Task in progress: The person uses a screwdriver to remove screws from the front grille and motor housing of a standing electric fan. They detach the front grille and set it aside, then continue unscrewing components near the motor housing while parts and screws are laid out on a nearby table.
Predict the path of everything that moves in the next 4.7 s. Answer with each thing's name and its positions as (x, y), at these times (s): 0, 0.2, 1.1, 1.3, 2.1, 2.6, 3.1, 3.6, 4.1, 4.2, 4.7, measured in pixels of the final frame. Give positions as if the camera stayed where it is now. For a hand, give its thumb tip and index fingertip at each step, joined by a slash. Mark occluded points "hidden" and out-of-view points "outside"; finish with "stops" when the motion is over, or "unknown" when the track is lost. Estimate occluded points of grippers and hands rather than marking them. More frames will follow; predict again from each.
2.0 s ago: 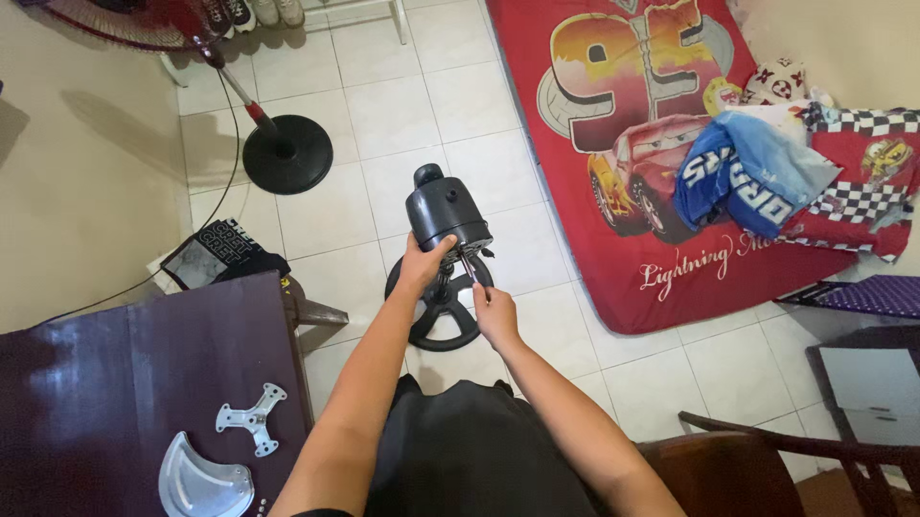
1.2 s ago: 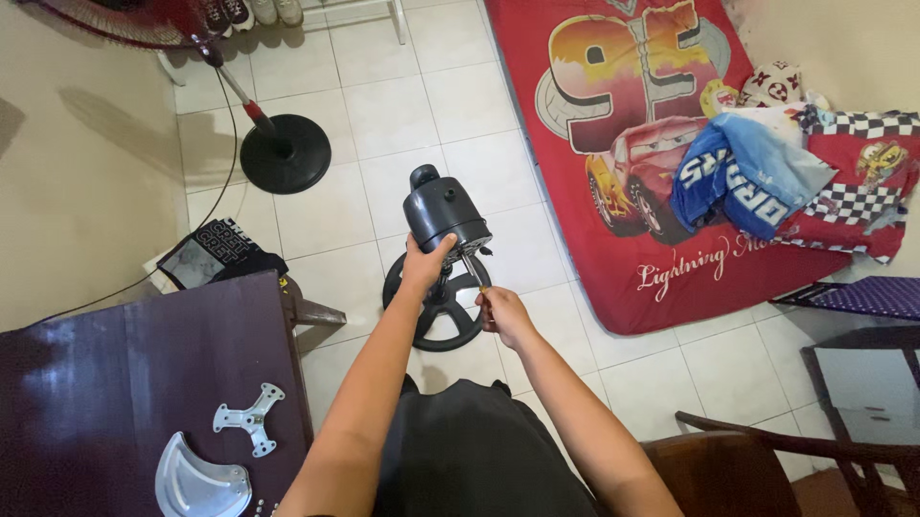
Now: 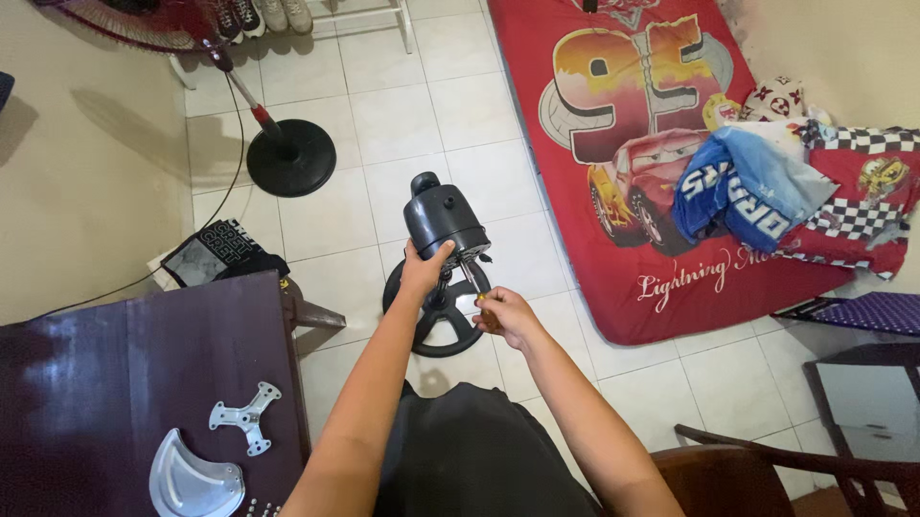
yellow-handled screwdriver: (480, 297) (480, 294) (478, 299) (480, 298) (481, 294) (481, 304) (494, 296) stops
left hand: (451, 246)/(421, 239) (450, 245)/(425, 238) (430, 247)/(422, 247) (413, 258)/(409, 262) (457, 278)/(466, 272) (459, 269)/(467, 266) (466, 262)/(472, 261) stops
right hand: (479, 302)/(482, 303) (476, 302)/(484, 299) (476, 299)/(477, 301) (478, 297)/(480, 300) (487, 297)/(480, 303) (481, 301)/(482, 307) (499, 292)/(486, 308) (492, 300)/(497, 305) (506, 296)/(494, 309) stops

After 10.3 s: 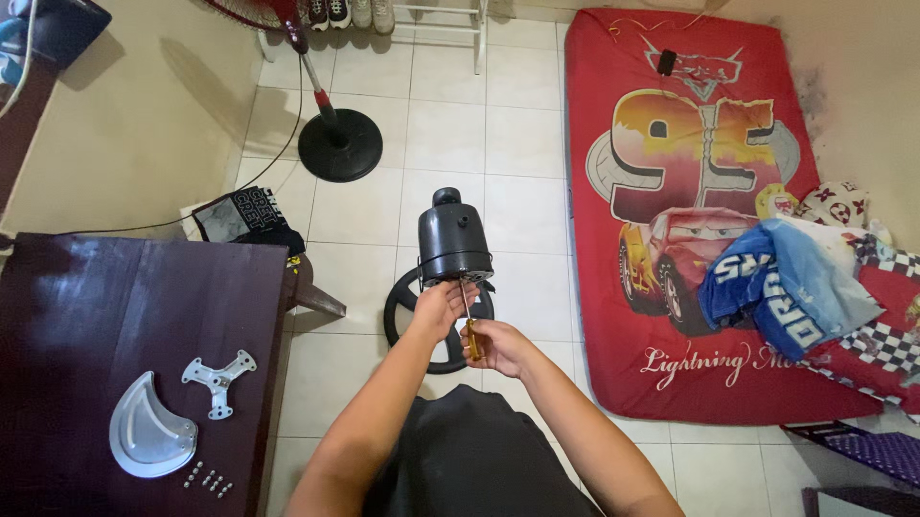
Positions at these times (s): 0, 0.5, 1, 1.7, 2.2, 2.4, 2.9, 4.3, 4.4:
yellow-handled screwdriver: (470, 325) (471, 323) (470, 323) (473, 322) (481, 325) (495, 320) (490, 312) (212, 466) (207, 475)
small silver screw: hidden hidden hidden hidden hidden (473, 297) (465, 322) (211, 474) (206, 484)
left hand: (453, 282)/(466, 280) (453, 282)/(466, 280) (453, 281)/(465, 280) (463, 279)/(469, 282) (468, 290)/(477, 290) (470, 302)/(476, 297) (463, 330)/(463, 325) (221, 479)/(228, 467) (215, 491)/(221, 479)
right hand: (476, 325)/(466, 335) (468, 325)/(467, 329) (475, 326)/(463, 334) (465, 329)/(471, 331) (478, 342)/(476, 341) (491, 337)/(488, 339) (469, 328)/(471, 324) (211, 478)/(210, 471) (209, 488)/(207, 480)

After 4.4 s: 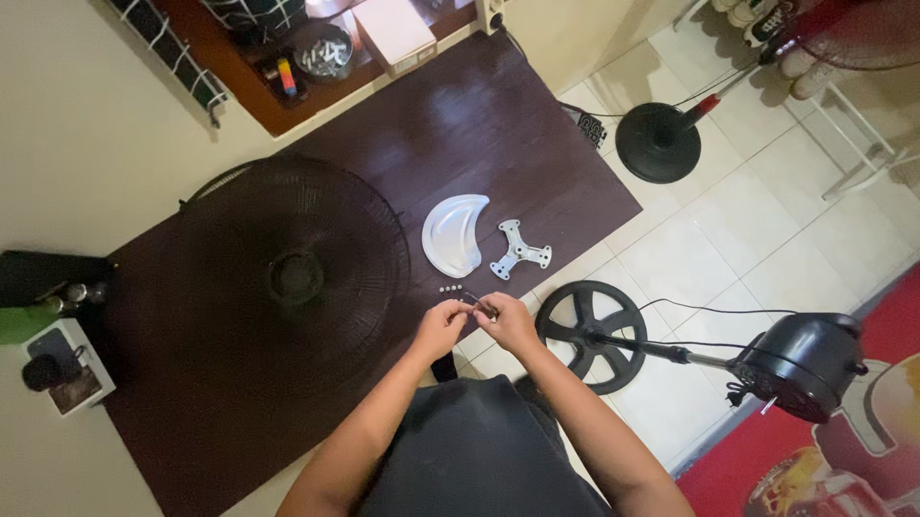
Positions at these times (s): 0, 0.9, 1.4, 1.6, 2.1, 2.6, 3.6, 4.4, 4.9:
yellow-handled screwdriver: (483, 306) (412, 296) (415, 299) (418, 298) (427, 302) (529, 333) (709, 442) (714, 419) (719, 420)
black standing fan with bare motor housing: (802, 363) (802, 363) (802, 363) (802, 363) (802, 363) (802, 363) (802, 363) (778, 374) (780, 375)
small silver screw: (471, 307) hidden hidden hidden hidden (429, 327) (429, 327) hidden hidden
left hand: (464, 315)/(469, 311) (394, 321)/(398, 298) (391, 331)/(396, 299) (394, 332)/(399, 300) (403, 335)/(406, 304) (495, 368)/(507, 355) (701, 386)/(702, 374) (787, 387)/(744, 364) (778, 384)/(745, 373)
right hand: (477, 315)/(479, 308) (410, 307)/(412, 301) (409, 304)/(408, 296) (413, 299)/(414, 295) (419, 304)/(425, 295) (514, 335)/(513, 337) (702, 442)/(699, 437) (710, 423)/(708, 420) (714, 421)/(715, 418)

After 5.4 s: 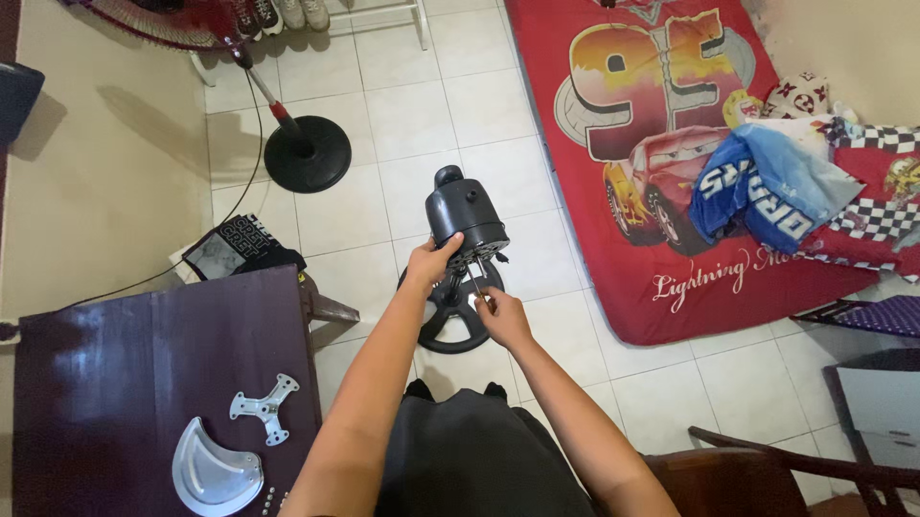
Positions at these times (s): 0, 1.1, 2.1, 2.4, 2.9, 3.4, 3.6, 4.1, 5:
left hand: (460, 236)/(452, 246) (460, 238)/(450, 245) (456, 239)/(427, 238) (460, 241)/(442, 235) stops
right hand: (476, 301)/(479, 295) (477, 301)/(480, 295) (479, 293)/(470, 306) (475, 290)/(486, 311) (475, 286)/(479, 310) (473, 290)/(474, 316) (475, 289)/(481, 308) stops

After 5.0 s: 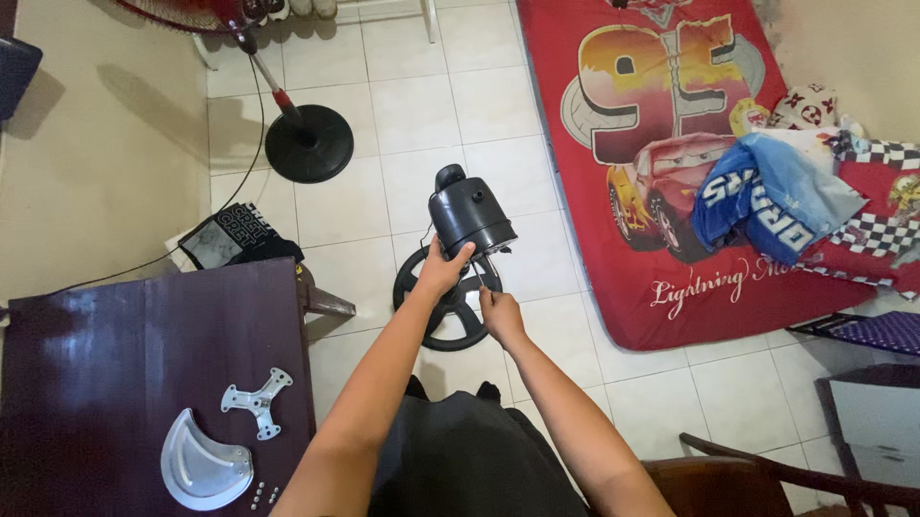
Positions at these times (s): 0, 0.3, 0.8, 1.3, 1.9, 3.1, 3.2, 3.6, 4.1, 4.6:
yellow-handled screwdriver: (482, 287) (482, 284) (489, 297) (486, 298) (483, 304) stops
right hand: (483, 287)/(485, 310) (482, 283)/(488, 302) (493, 301)/(485, 316) (478, 310)/(485, 311) (483, 308)/(476, 311) (475, 316)/(477, 319) (477, 317)/(478, 320) (492, 314)/(475, 322) (489, 310)/(482, 316) (488, 307)/(477, 319)

